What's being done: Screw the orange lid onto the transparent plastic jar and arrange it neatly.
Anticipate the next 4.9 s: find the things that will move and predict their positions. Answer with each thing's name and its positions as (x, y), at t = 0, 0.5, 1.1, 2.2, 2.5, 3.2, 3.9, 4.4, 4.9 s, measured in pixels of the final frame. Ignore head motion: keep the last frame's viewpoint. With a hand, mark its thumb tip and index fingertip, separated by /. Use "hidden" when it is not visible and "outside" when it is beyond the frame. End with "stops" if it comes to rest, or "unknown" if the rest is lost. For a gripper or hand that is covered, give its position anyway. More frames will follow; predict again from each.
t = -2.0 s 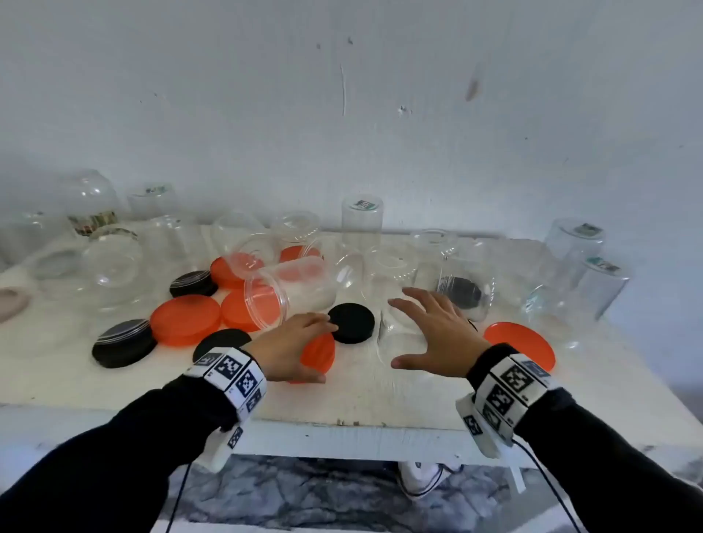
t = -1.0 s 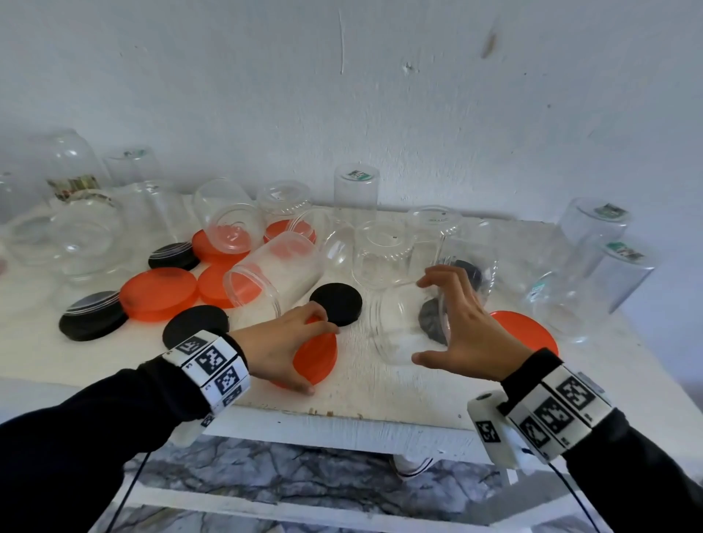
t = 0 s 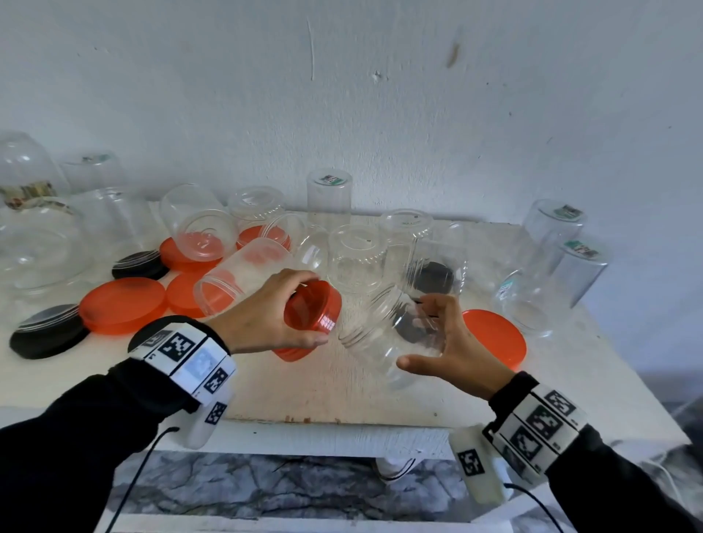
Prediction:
orange screw lid: (309, 316) (351, 315) (377, 333) (365, 328) stops
short clear plastic jar: (387, 332) (378, 345) (371, 367) (362, 362) (362, 364) (362, 362) (363, 363) stops
left hand: (330, 341)/(323, 272) (366, 346)/(371, 278) (384, 374)/(403, 297) (348, 366)/(362, 296) (346, 368)/(366, 305) (351, 370)/(356, 297) (354, 369)/(358, 306) (353, 375)/(356, 296) (355, 376)/(358, 301)
right hand: (393, 360)/(419, 299) (377, 379)/(391, 313) (366, 376)/(380, 315) (345, 351)/(324, 291) (370, 358)/(318, 309) (348, 348)/(326, 290) (367, 361)/(320, 301) (336, 350)/(335, 285) (334, 354)/(335, 290)

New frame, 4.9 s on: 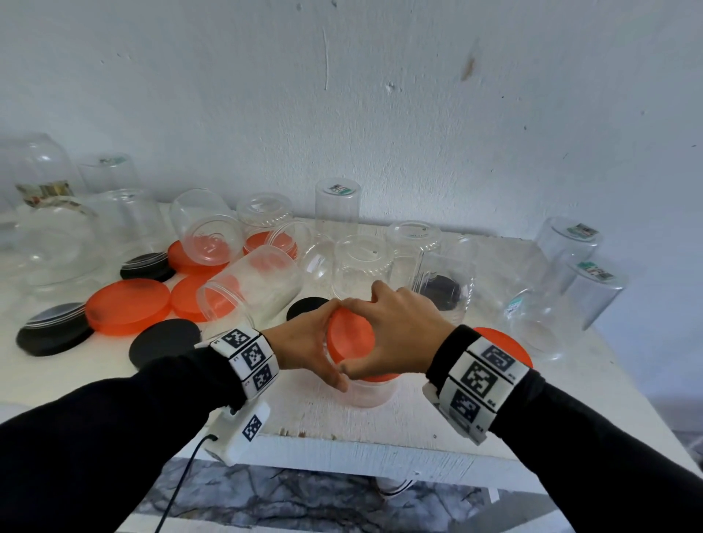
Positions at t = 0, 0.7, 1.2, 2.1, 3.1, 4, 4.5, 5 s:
orange screw lid: (364, 344) (366, 344) (368, 346) (368, 345) (368, 341) (368, 340) (403, 228) (404, 174)
short clear plastic jar: (362, 384) (364, 385) (365, 386) (365, 384) (367, 381) (368, 381) (373, 245) (383, 190)
left hand: (352, 391)/(360, 313) (354, 393)/(359, 313) (353, 389)/(363, 317) (352, 389)/(367, 313) (358, 388)/(368, 318) (356, 385)/(366, 322) (318, 270)/(308, 235) (288, 281)/(270, 243)
right hand: (332, 368)/(337, 301) (340, 375)/(334, 304) (358, 387)/(323, 312) (353, 379)/(319, 325) (339, 364)/(342, 293) (343, 360)/(347, 297) (377, 242)/(400, 180) (384, 189)/(407, 142)

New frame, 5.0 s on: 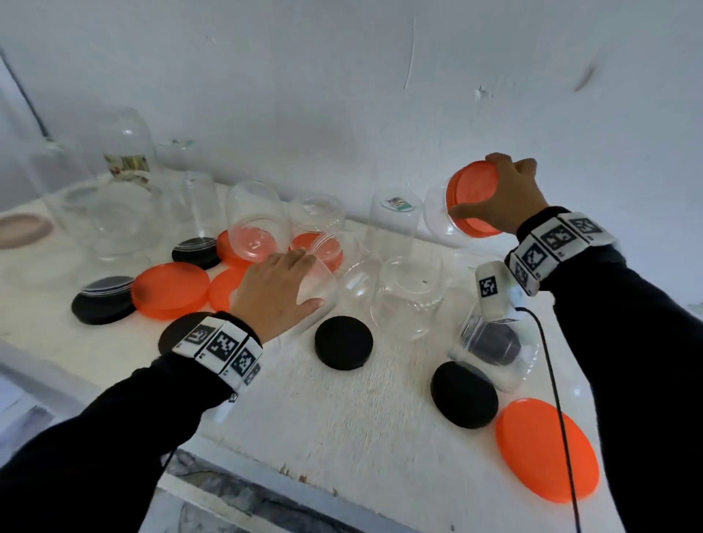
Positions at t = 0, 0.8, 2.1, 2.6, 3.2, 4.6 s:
orange screw lid: (477, 199) (439, 225) stops
short clear plastic jar: (448, 213) (432, 253) stops
tall frosted plastic jar: (299, 290) (304, 287) (281, 304) (272, 304) (255, 286) (276, 314)
clear plastic lid: (107, 287) (107, 287) (107, 287) (117, 288) (133, 284) (162, 276)
left hand: (323, 298)/(312, 253) (324, 299)/(312, 268) (190, 351)/(193, 338) (118, 316)/(112, 285) (111, 300)/(124, 264) (111, 314)/(165, 259)
right hand: (449, 213)/(488, 161) (429, 242)/(421, 206) (307, 334)/(278, 267) (286, 340)/(254, 261) (231, 328)/(280, 254) (249, 334)/(313, 288)

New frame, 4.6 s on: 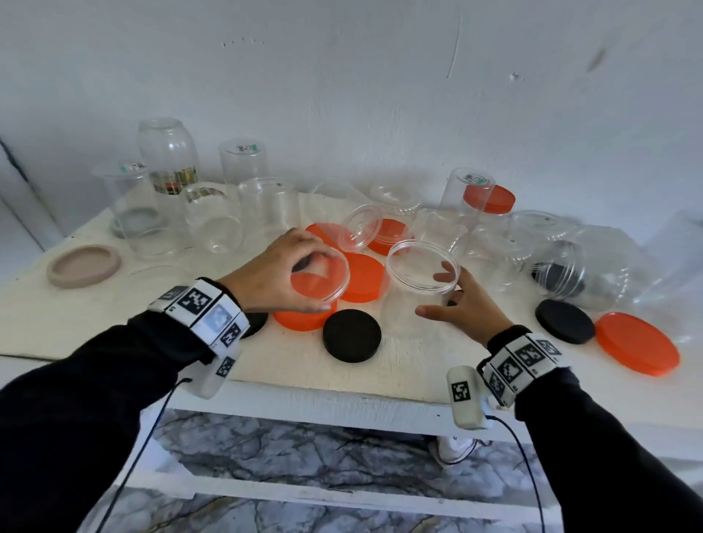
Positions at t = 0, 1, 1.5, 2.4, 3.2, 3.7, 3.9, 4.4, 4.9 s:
tall frosted plastic jar: (418, 290) (448, 306) (455, 299) (459, 306) (458, 308) (458, 310) (459, 310) (469, 258) (412, 139)
clear plastic lid: (320, 275) (466, 276) (464, 270) (463, 277) (463, 281) (464, 281) (463, 281) (475, 226) (434, 128)
left hand: (331, 309)/(341, 256) (485, 306)/(486, 257) (463, 311)/(444, 231) (468, 311)/(448, 257) (466, 316)/(447, 255) (465, 317)/(447, 256) (469, 316)/(449, 259) (454, 261)/(421, 220) (319, 214)/(312, 196)
right hand: (414, 309)/(440, 262) (464, 321)/(463, 267) (490, 292)/(474, 229) (453, 293)/(445, 250) (462, 305)/(427, 252) (460, 303)/(434, 250) (457, 299)/(435, 247) (476, 245)/(456, 190) (420, 141)/(430, 84)

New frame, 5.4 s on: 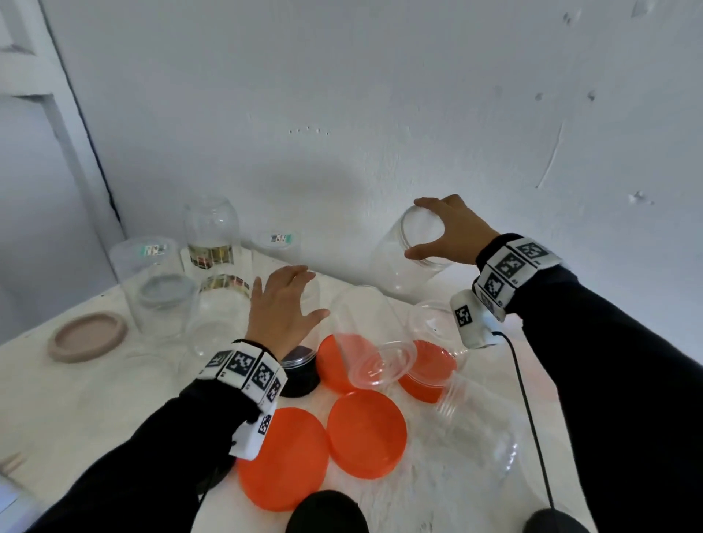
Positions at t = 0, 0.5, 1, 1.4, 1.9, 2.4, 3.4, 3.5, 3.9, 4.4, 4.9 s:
tall frosted plastic jar: (408, 254) (392, 277) (390, 283) stops
clear plastic lid: (426, 233) (401, 257) (396, 267) stops
orange screw lid: (283, 458) (283, 458) (283, 458) (283, 458) (283, 458) (289, 464) outside outside outside outside outside
short clear plastic jar: (476, 425) (476, 425) (476, 425) (476, 425) (476, 425) (478, 469) outside outside outside outside outside
left hand: (324, 308)/(311, 271) (314, 304)/(311, 280) (315, 304)/(312, 278) (324, 298)/(322, 276) (339, 413)/(349, 393) (268, 531)/(329, 421) outside/(502, 505) outside/(517, 516) outside outside/(503, 475) outside/(498, 496)
right hand: (405, 252)/(417, 201) (392, 280)/(380, 238) (390, 285)/(377, 247) (400, 265)/(399, 246) (422, 464)/(439, 375) (448, 505)/(491, 401) outside/(511, 531) outside outside outside/(596, 524) outside/(466, 500)

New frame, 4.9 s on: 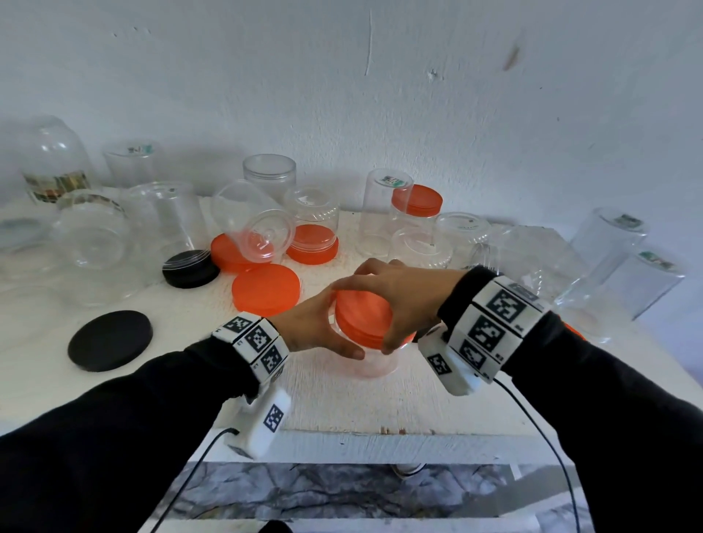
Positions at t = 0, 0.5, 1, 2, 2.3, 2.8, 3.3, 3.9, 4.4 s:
orange screw lid: (375, 316) (372, 315) (373, 319) (373, 319) (374, 317) (373, 318) (374, 319) (374, 316) (467, 180)
short clear plastic jar: (369, 353) (367, 353) (368, 355) (369, 356) (369, 355) (369, 355) (368, 356) (367, 353) (439, 204)
left hand: (367, 358)/(361, 287) (367, 357)/(363, 285) (369, 362)/(364, 287) (366, 361)/(361, 284) (362, 358)/(361, 288) (367, 360)/(363, 286) (371, 362)/(364, 286) (371, 362)/(367, 290) (386, 219)/(375, 180)
right hand: (378, 350)/(332, 282) (358, 348)/(334, 272) (369, 352)/(330, 285) (351, 344)/(336, 283) (375, 354)/(331, 291) (372, 349)/(332, 290) (357, 349)/(332, 284) (355, 338)/(349, 273) (449, 207)/(467, 136)

